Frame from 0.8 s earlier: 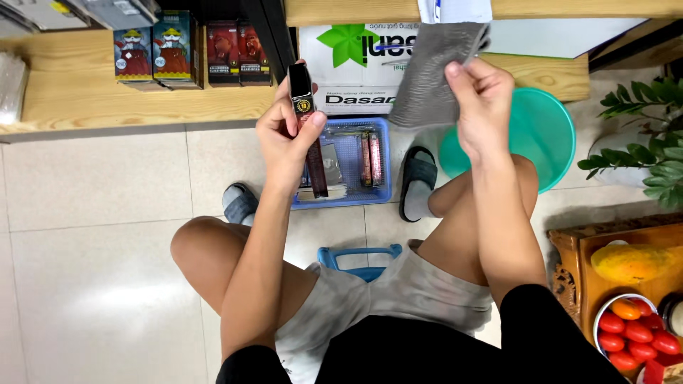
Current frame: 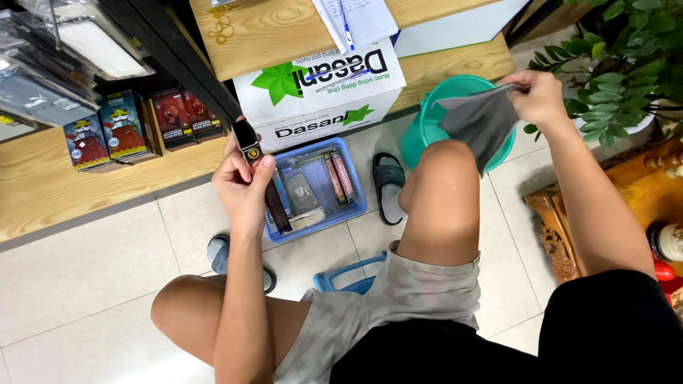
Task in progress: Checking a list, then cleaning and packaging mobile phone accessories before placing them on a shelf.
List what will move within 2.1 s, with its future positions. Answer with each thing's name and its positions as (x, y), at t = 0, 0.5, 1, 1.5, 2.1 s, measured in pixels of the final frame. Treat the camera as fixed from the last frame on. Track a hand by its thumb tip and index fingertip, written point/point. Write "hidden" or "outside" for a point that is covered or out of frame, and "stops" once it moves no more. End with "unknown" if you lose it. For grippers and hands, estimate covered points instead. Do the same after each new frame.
dark red accessory box: (263, 178) (266, 178) (299, 194) (280, 140) (274, 148)
gray plastic wrapper: (482, 121) (446, 131) stops
left hand: (268, 156)/(249, 183) (269, 159)/(249, 183) (296, 180)/(301, 161) (311, 170)/(263, 123) (301, 166)/(267, 120)
right hand: (513, 92)/(503, 84) (500, 76)/(494, 69) (299, 176)/(278, 152) (291, 137)/(300, 125) (293, 136)/(284, 107)

